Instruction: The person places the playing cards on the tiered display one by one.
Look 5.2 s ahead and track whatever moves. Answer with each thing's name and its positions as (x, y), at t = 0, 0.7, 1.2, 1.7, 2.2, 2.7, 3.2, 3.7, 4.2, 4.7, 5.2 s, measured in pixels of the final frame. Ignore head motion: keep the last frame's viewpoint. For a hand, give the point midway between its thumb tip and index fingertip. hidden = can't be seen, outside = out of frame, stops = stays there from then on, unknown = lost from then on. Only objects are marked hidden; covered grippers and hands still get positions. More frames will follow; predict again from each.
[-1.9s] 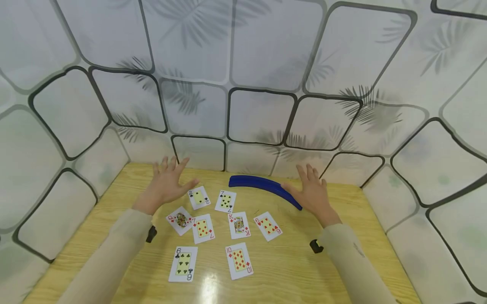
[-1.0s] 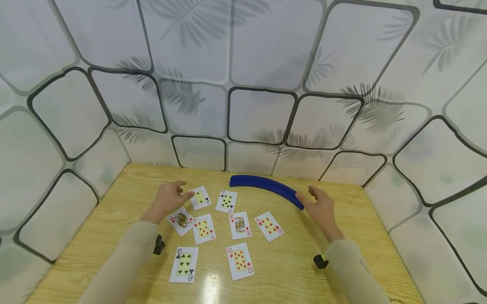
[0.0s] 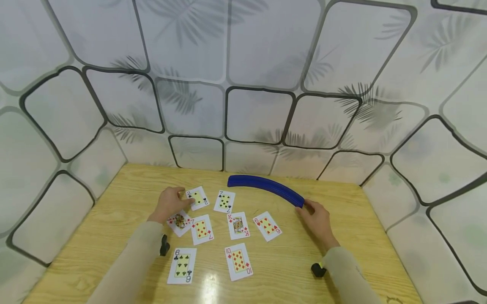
black three playing card: (197, 198) (197, 198) (197, 197) (196, 198) (195, 197) (193, 194) (196, 187) (210, 181) (226, 182) (242, 184) (260, 185)
left hand: (189, 195) (190, 198) (190, 196) (190, 196) (189, 194) (186, 189) (189, 183) (204, 178) (221, 178) (238, 178) (256, 179)

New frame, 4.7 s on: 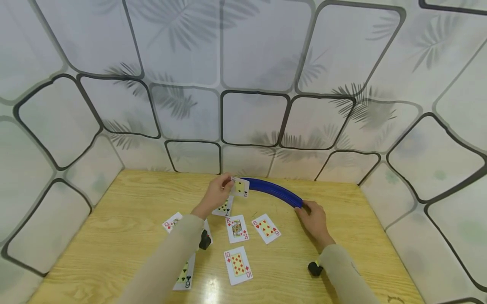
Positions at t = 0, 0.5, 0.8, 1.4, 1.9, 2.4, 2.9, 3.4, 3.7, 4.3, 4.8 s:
black three playing card: (240, 187) (258, 187) (267, 186) (288, 186) (296, 188) stops
left hand: (235, 181) (253, 181) (262, 181) (283, 180) (293, 181) (294, 182) (295, 183) (294, 184) (292, 184) (287, 181) (267, 187)

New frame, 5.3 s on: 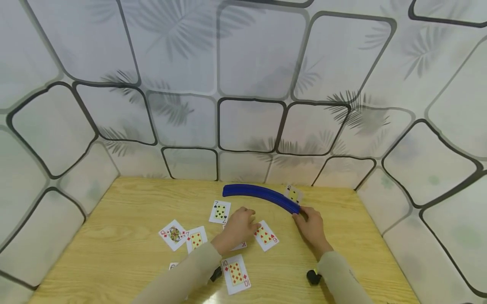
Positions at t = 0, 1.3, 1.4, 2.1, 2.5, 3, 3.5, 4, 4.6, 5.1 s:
six of hearts playing card: (265, 236) (264, 236) (264, 236) (262, 238) (261, 238) (261, 238) (262, 236) (266, 236) (267, 227) (273, 220)
left hand: (258, 219) (257, 238) (257, 239) (256, 235) (255, 233) (257, 234) (258, 233) (260, 224) (263, 221) (268, 214)

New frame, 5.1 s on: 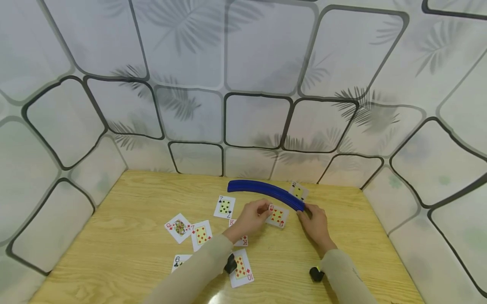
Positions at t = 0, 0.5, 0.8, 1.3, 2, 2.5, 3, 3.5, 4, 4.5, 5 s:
six of hearts playing card: (277, 216) (284, 206) (286, 200) (290, 196) (291, 195) (293, 198) stops
left hand: (272, 210) (279, 200) (281, 195) (285, 190) (285, 190) (289, 192) (290, 193) (289, 193) (289, 192) (285, 193) (275, 194)

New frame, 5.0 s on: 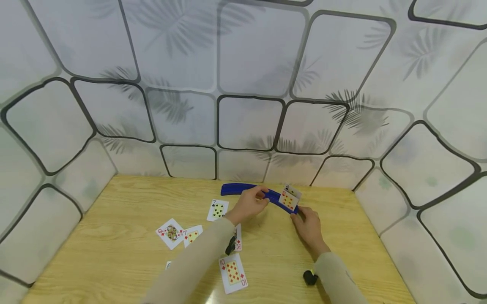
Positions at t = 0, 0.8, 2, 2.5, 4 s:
left hand: (269, 196) (231, 196) (215, 204) (215, 206) (214, 199)

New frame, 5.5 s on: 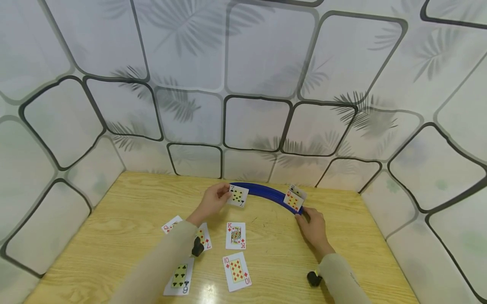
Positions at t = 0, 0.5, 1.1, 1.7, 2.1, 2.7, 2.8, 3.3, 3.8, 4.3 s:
seven of spades playing card: (237, 196) (252, 192) (260, 187) (270, 187) (273, 184) stops
left hand: (232, 191) (247, 188) (256, 183) (265, 183) (268, 181) (271, 179) (271, 179) (272, 182) (269, 184) (270, 179)

